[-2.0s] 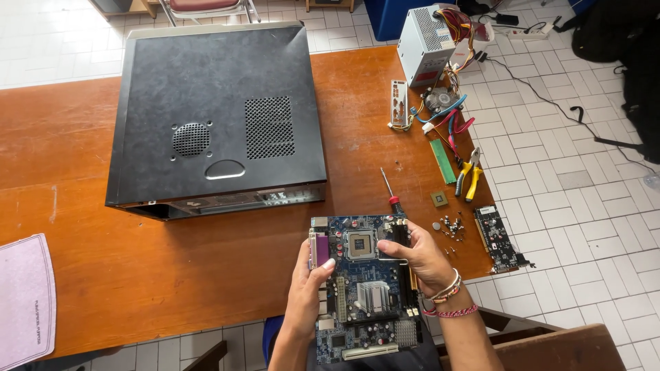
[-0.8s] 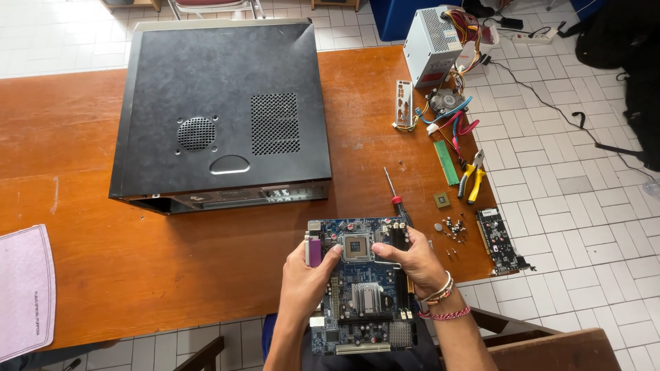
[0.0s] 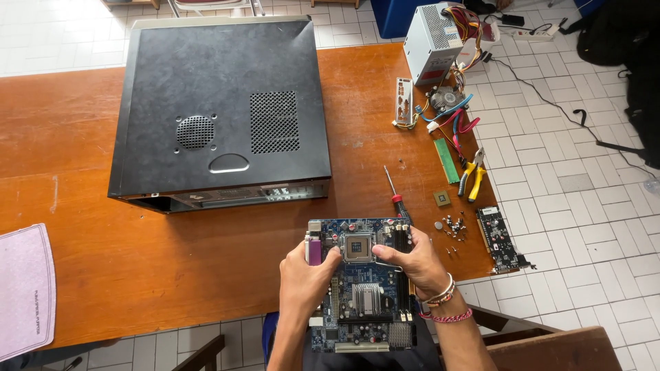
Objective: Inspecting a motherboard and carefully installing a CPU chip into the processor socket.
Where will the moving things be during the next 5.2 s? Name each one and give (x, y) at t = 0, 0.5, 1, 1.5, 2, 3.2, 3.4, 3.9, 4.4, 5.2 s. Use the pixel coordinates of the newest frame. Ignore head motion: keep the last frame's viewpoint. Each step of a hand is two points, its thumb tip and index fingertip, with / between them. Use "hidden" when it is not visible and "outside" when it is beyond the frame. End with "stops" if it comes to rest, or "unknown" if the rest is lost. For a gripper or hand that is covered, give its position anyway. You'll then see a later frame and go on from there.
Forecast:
left hand: (336, 250)/(326, 266) (337, 249)/(330, 264) (338, 249)/(334, 261) (335, 251)/(331, 262) (338, 250)/(336, 254) (337, 258)/(342, 253) (339, 259)/(345, 252) (340, 257)/(347, 254) (348, 258)/(352, 248) (355, 268)/(347, 245)
right hand: (374, 249)/(382, 238) (374, 249)/(381, 238) (377, 249)/(384, 239) (371, 251)/(388, 209) (364, 254)/(364, 221) (344, 266)/(343, 248) (344, 268)/(355, 226) (355, 266)/(360, 231) (355, 251)/(364, 232) (351, 248)/(363, 231)

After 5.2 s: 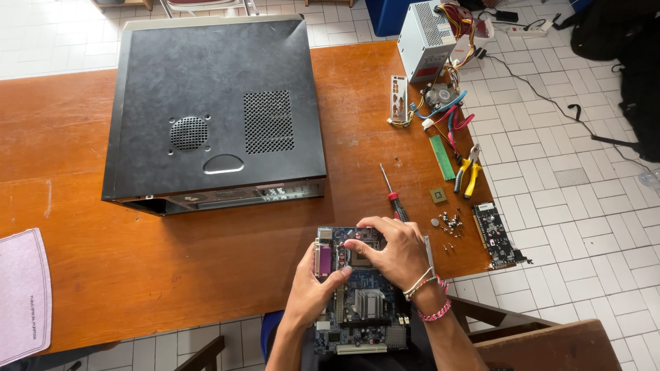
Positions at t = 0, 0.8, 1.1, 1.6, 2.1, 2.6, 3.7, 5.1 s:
blue motherboard: (362, 291) (362, 293) (361, 293) (356, 288) (350, 275) (353, 279) (348, 264) (351, 259)
square CPU chip: (437, 195) (437, 195) (437, 195) (440, 195) (441, 195) (439, 194) (427, 219) (424, 227)
left hand: (350, 266)/(343, 243) (349, 268)/(341, 243) (346, 270)/(336, 241) (333, 264)/(327, 248) (319, 255)/(313, 237) (322, 258)/(315, 240) (316, 236)/(314, 227) (316, 231)/(313, 218)
right hand: (346, 247)/(359, 229) (344, 247)/(360, 232) (343, 249)/(358, 232) (406, 204)/(408, 199) (428, 198)/(444, 188) (428, 197)/(442, 190) (436, 217)/(425, 208) (415, 239)/(427, 217)

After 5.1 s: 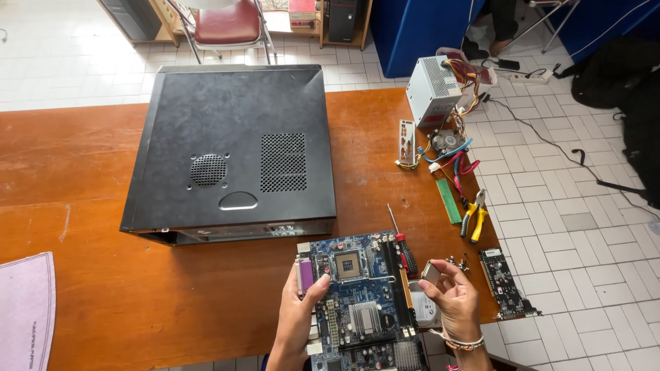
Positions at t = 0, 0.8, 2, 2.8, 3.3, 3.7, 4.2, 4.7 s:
square CPU chip: (431, 273) (446, 274) (438, 270) (443, 270) (451, 270) (442, 267) (450, 268) (455, 270)
left hand: (325, 275)/(322, 260) (326, 280)/(322, 260) (332, 284)/(327, 264) stops
right hand: (422, 284)/(434, 262) (457, 273)/(437, 257) (443, 282)/(446, 252) (451, 283)/(438, 256) (452, 286)/(455, 256) (442, 285)/(447, 253) (468, 274)/(450, 255) (465, 282)/(445, 258)

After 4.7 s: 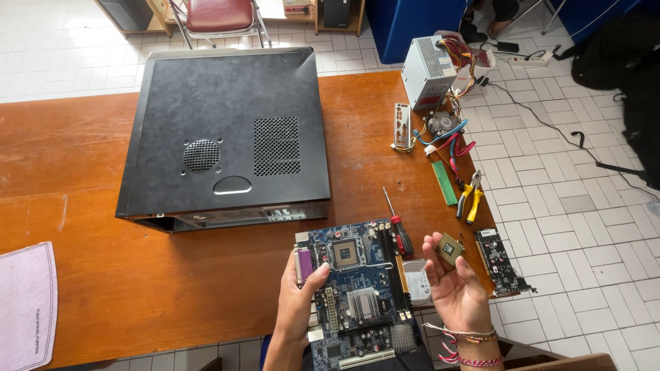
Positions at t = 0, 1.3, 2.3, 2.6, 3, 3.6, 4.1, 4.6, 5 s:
blue motherboard: (357, 292) (358, 294) (356, 295) (358, 296) (359, 297) (347, 295) (331, 274) (317, 271) (323, 271)
square CPU chip: (449, 248) (456, 250) (440, 253) (442, 253) (450, 253) (440, 253) (400, 262) (378, 266) (367, 263)
left hand: (326, 265)/(322, 246) (329, 265)/(326, 250) (343, 269)/(331, 252) (348, 269)/(334, 251) (339, 268)/(332, 256) (323, 266)/(316, 251) (311, 249)/(303, 239) (301, 246)/(280, 235) (308, 248)/(290, 237)
right hand: (458, 259)/(439, 237) (462, 263)/(451, 238) (442, 267)/(441, 243) (448, 263)/(437, 242) (457, 260)/(443, 243) (438, 265)/(440, 240) (396, 275)/(403, 247) (375, 277)/(378, 248) (366, 280)/(390, 237)

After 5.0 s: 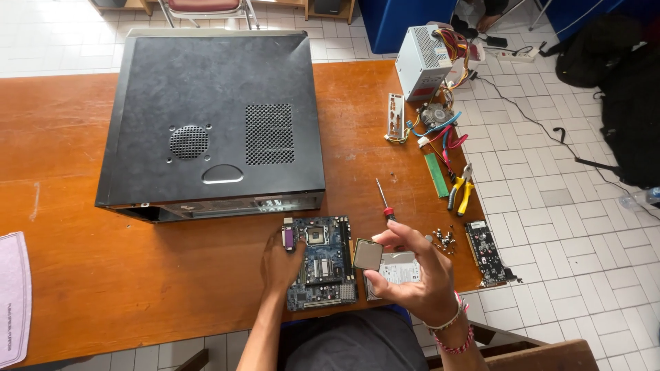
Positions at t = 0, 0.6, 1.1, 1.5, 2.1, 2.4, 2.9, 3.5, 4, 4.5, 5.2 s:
square CPU chip: (368, 255) (377, 238) (373, 241) (348, 244) (358, 249) (360, 251) (363, 254) (366, 254) (360, 252) (360, 254) (360, 257)
left hand: (302, 239)/(283, 227) (316, 236)/(297, 220) (377, 251)/(369, 225) (330, 249)/(369, 220) (338, 241)/(383, 239) (341, 245)/(382, 235) (343, 246)/(388, 236) (344, 249)/(384, 244) (339, 247)/(385, 238) (340, 247)/(385, 238) (341, 252)/(384, 237)
right hand: (366, 272)/(393, 228) (367, 248)/(407, 222) (368, 255)/(395, 236) (388, 276)/(388, 237) (364, 269)/(365, 240) (377, 261)/(354, 248) (375, 271)/(371, 246) (384, 266)/(357, 269) (370, 269)/(377, 258) (371, 271)/(369, 271) (368, 274)/(369, 273)

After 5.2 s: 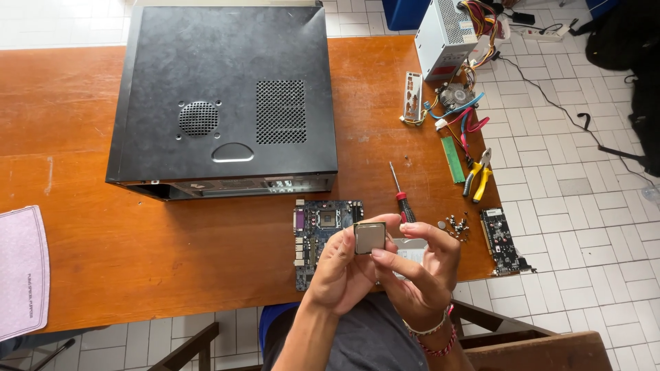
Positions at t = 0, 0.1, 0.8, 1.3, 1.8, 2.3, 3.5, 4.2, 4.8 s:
square CPU chip: (369, 238) (369, 237) (373, 239) (374, 239) (374, 238) (372, 231) (368, 228) (370, 223) (368, 220)
left hand: (350, 232)/(394, 218) (349, 234)/(394, 218) (351, 234)/(396, 223) (354, 235)/(396, 227) (354, 234)/(397, 222) (352, 229)/(391, 215) (350, 223)/(387, 215) (353, 223)/(381, 209) (352, 217)/(375, 216)
right hand: (377, 255)/(378, 255) (379, 257)/(379, 256) (382, 255)/(382, 256) (380, 252)/(384, 246) (381, 249)/(385, 229) (382, 243)/(369, 236) (370, 240)/(364, 210) (375, 236)/(363, 227) (373, 232)/(366, 211)

